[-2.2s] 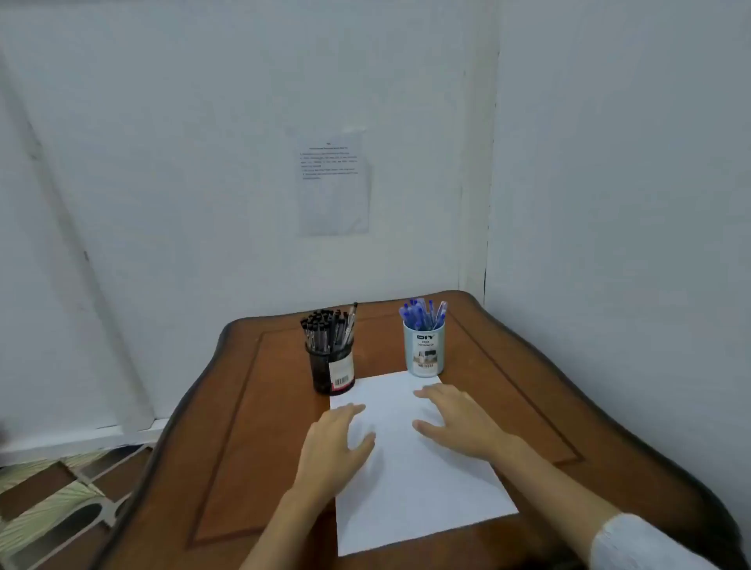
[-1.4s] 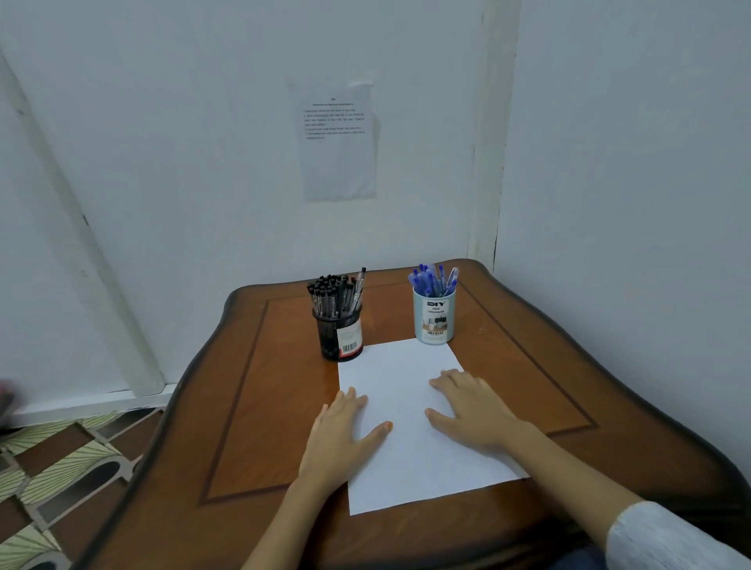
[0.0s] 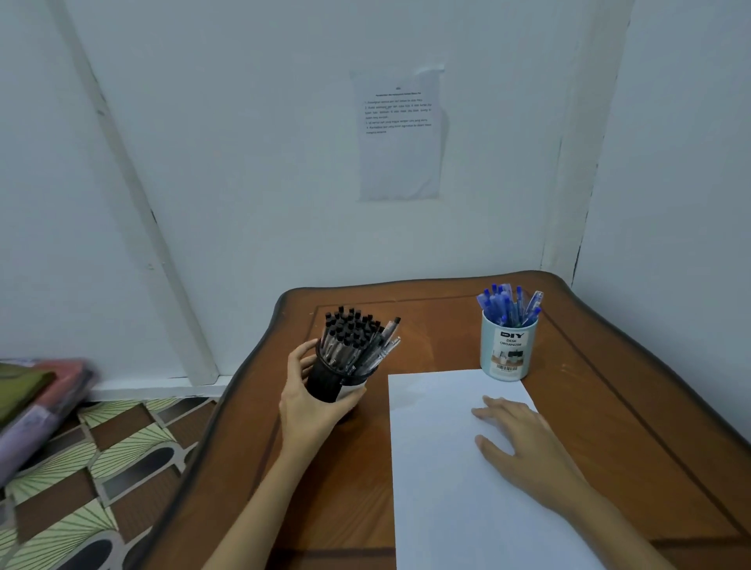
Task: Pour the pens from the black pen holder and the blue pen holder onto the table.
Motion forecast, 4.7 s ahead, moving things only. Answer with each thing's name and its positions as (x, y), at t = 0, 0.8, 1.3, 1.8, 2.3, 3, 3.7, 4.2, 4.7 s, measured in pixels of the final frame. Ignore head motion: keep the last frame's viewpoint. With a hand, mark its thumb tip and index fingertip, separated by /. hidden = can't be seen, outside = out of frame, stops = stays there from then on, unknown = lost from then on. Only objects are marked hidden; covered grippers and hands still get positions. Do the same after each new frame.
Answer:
black mesh pen holder: (337, 374) (325, 381) (286, 381) (246, 360) (377, 322) (403, 323) stops
light blue pen holder: (507, 347) (507, 347) (507, 347) (507, 347) (507, 347) (507, 347) (507, 348) (579, 374) (671, 383)
bunch of black pens: (354, 341) (371, 411) (368, 427) (361, 421) stops
bunch of blue pens: (509, 306) (509, 306) (509, 306) (509, 306) (509, 306) (509, 306) (508, 306) (538, 379) (557, 418)
left hand: (367, 391)/(321, 341) (326, 393)/(349, 372) (291, 397)/(306, 365) (278, 371)/(216, 324) (402, 336)/(357, 293) (415, 331)/(372, 294) (457, 458)/(436, 402) (457, 462)/(444, 449) (480, 488)/(449, 426)
right hand: (475, 432)/(467, 403) (478, 431)/(470, 406) (479, 432)/(471, 408) (479, 433)/(471, 408) (480, 429)/(469, 406) (501, 424)/(486, 410) (487, 361)/(523, 323) (581, 405)/(576, 344) (686, 435)/(658, 360)

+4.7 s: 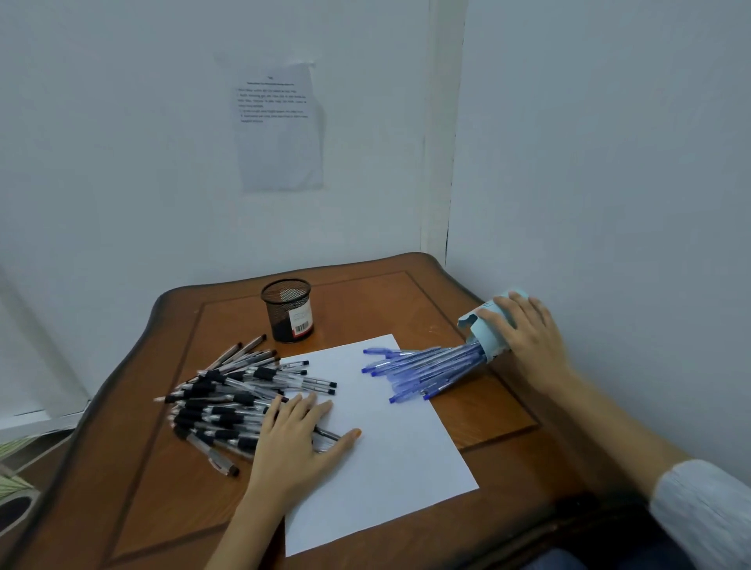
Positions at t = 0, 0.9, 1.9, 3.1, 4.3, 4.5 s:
light blue pen holder: (495, 326) (457, 308) (388, 293) stops
bunch of blue pens: (425, 369) (432, 381) (432, 381) (462, 371) (473, 370) (473, 370)
left hand: (355, 432)/(333, 391) (349, 415)/(337, 407) (341, 411)/(338, 414) (338, 411)/(333, 392) (351, 379)/(335, 357) (318, 381)/(309, 363)
right hand: (509, 363)/(486, 309) (441, 321)/(473, 286) (379, 305)/(404, 279) (382, 364)/(375, 345) (373, 384)/(357, 363) (371, 385)/(358, 362)

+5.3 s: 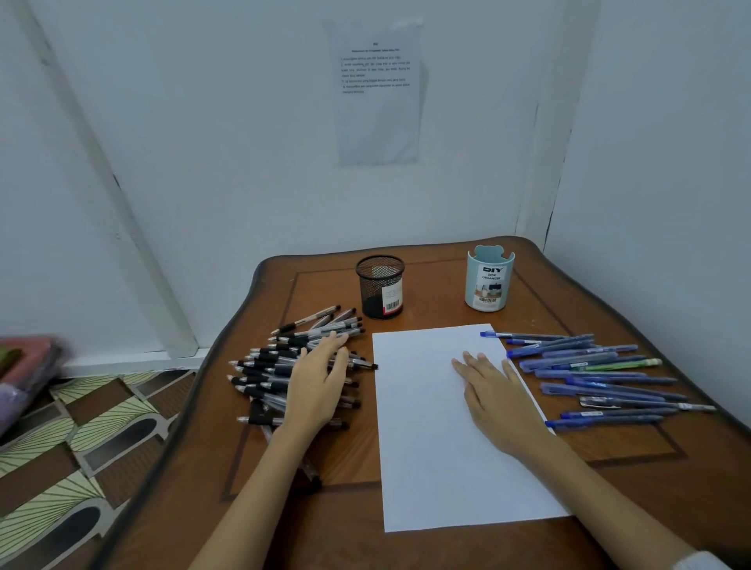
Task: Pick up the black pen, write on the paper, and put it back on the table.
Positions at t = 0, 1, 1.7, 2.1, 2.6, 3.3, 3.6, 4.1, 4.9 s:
clear pen with black grip: hidden (350, 361) (447, 335) (473, 349) (456, 325) (408, 303) stops
left hand: (341, 345)/(346, 329) (336, 419)/(332, 375) (401, 397)/(396, 364) (430, 420)/(417, 378) (414, 389)/(402, 354) (406, 381)/(399, 347) stops
right hand: (467, 376)/(454, 348) (366, 362)/(368, 352) (458, 283)/(450, 288) (485, 300)/(477, 306) (467, 295)/(428, 319) (387, 307)/(396, 320) (389, 316)/(397, 322) stops

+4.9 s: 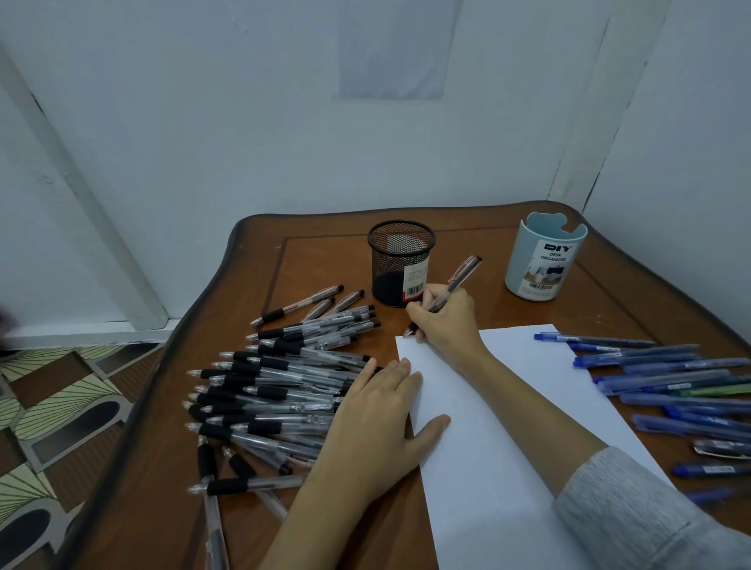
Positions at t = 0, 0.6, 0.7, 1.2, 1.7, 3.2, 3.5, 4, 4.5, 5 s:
clear pen with black grip: (442, 296) (444, 297) (444, 297) (444, 296) (469, 296) (451, 278) stops
clear pen with black grip: hidden hidden hidden hidden hidden hidden hidden (360, 316) (502, 323) (454, 300)
left hand: (454, 418)/(433, 351) (453, 419)/(434, 350) (454, 420)/(434, 351) (454, 418)/(432, 352) (450, 407)/(430, 351) (458, 444)/(442, 364) (454, 442)/(439, 366) (452, 445)/(439, 372) stops
right hand: (411, 304)/(422, 314) (415, 308)/(426, 315) (415, 309)/(428, 316) (417, 306)/(427, 313) (464, 258)/(444, 274) (452, 279)/(457, 272) (388, 322)/(384, 311) (403, 299)/(397, 293) (501, 265)/(492, 256) (465, 264)/(421, 294)

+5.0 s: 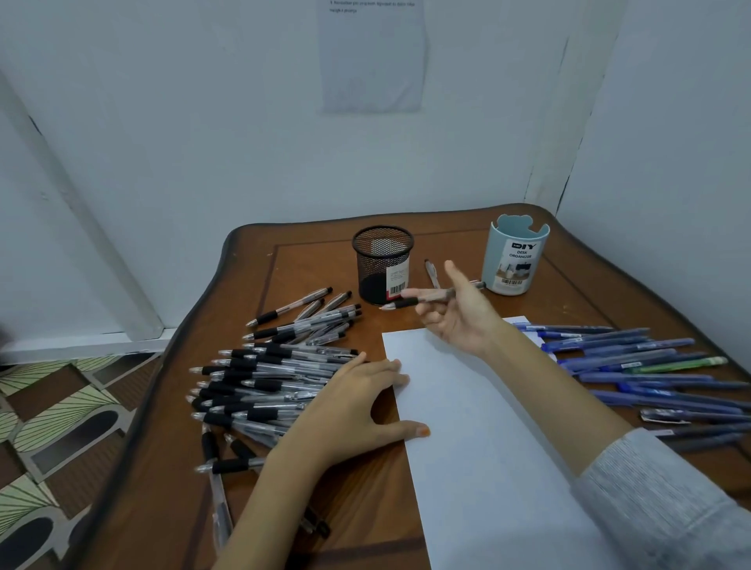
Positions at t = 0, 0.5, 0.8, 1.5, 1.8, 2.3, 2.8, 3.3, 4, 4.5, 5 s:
clear pen with black grip: (432, 296) (407, 286) (408, 287) (406, 291) (405, 291) (408, 292) (408, 293) (430, 292) (470, 294) (445, 280) (436, 274)
right hand: (440, 263)/(402, 292) (378, 287)/(393, 310) (395, 305)/(404, 316) (393, 308)/(401, 316) (395, 309)/(403, 318) (396, 308)/(404, 314) (399, 308)/(406, 316) (434, 268)/(416, 278) (469, 292)/(455, 290) (445, 275)/(450, 271) (400, 295)/(393, 289)

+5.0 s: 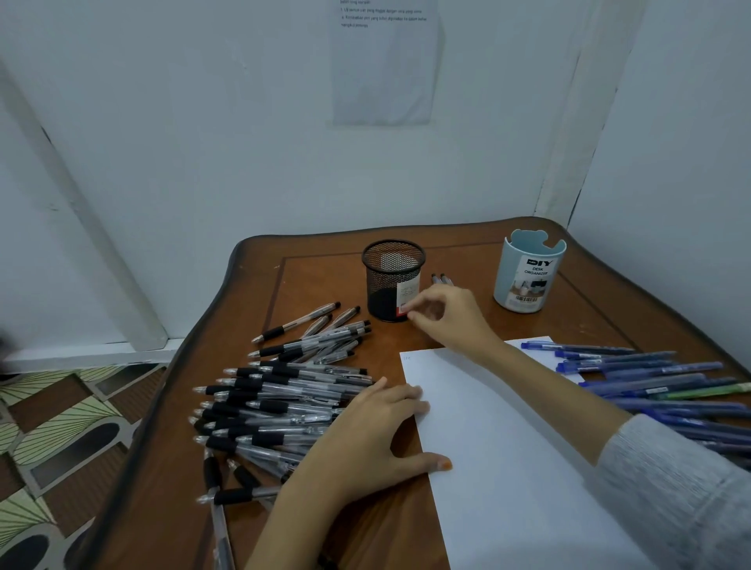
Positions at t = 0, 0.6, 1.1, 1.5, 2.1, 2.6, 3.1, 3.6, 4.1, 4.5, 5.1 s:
clear pen with black grip: hidden (333, 331) (484, 307) (511, 326) (463, 313) (442, 314) (443, 318) (444, 318) (446, 317) (448, 317) (464, 316)
right hand: (411, 311)/(403, 305) (377, 329)/(371, 320) (498, 252)/(486, 254) (518, 268)/(500, 264) (434, 299)/(439, 314) (406, 312)/(417, 335) (414, 327)/(421, 339) (415, 329)/(423, 340) (418, 330)/(422, 340) (420, 327)/(426, 339) (459, 282)/(439, 296)

